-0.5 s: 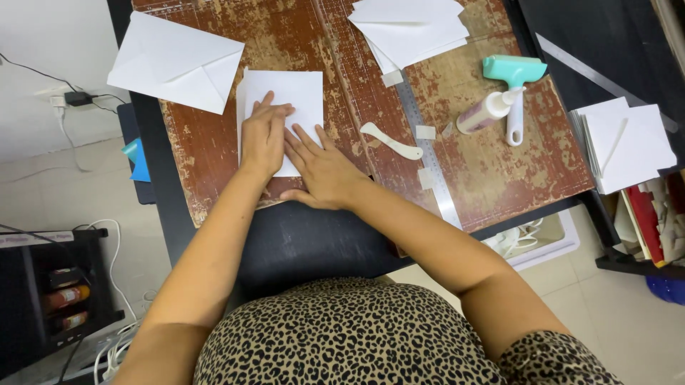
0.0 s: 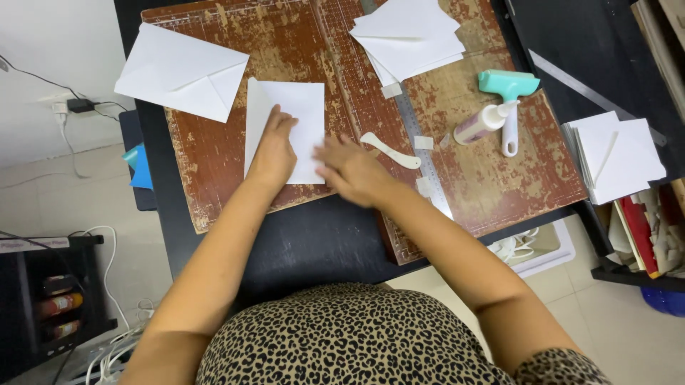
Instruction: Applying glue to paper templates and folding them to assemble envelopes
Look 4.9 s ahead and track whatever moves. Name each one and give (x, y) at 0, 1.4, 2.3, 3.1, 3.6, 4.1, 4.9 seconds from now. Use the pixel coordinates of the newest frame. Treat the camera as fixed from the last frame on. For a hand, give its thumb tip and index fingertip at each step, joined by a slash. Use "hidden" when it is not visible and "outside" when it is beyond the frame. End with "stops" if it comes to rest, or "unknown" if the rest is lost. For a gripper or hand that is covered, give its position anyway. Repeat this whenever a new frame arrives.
white folded paper envelope: (285, 132) (278, 153) (276, 154) (287, 134) (289, 133) (292, 136) (318, 158)
cream curved bone folder: (390, 152) (334, 122) (358, 127) (326, 177) (356, 165) (336, 126) (418, 155)
left hand: (285, 138)/(296, 123) (284, 173)/(294, 154) (282, 173)/(294, 154) (285, 149)/(307, 129) (309, 151)/(307, 126) (314, 154)/(306, 125) (313, 203)/(326, 169)
right hand: (316, 171)/(311, 155) (341, 122)/(325, 124) (362, 129)/(352, 129) (320, 179)/(312, 175) (356, 174)/(354, 168) (336, 135)/(336, 113) (421, 171)/(419, 151)

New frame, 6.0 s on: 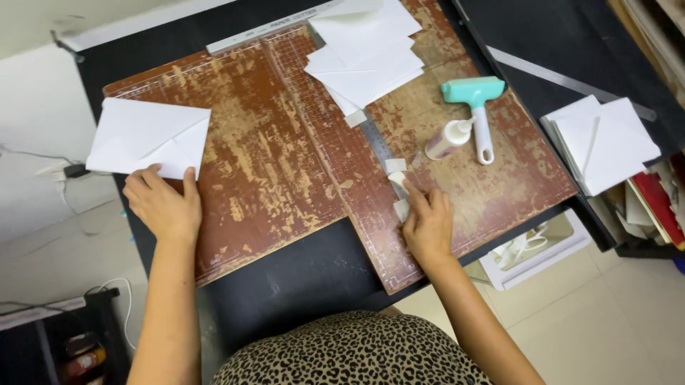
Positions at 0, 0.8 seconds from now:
cream curved bone folder: (404, 190) (425, 190)
white paper envelope template: (150, 138) (185, 127)
left hand: (192, 173)/(158, 170) (208, 164)/(150, 120)
right hand: (414, 205)/(404, 184) (429, 199)/(433, 177)

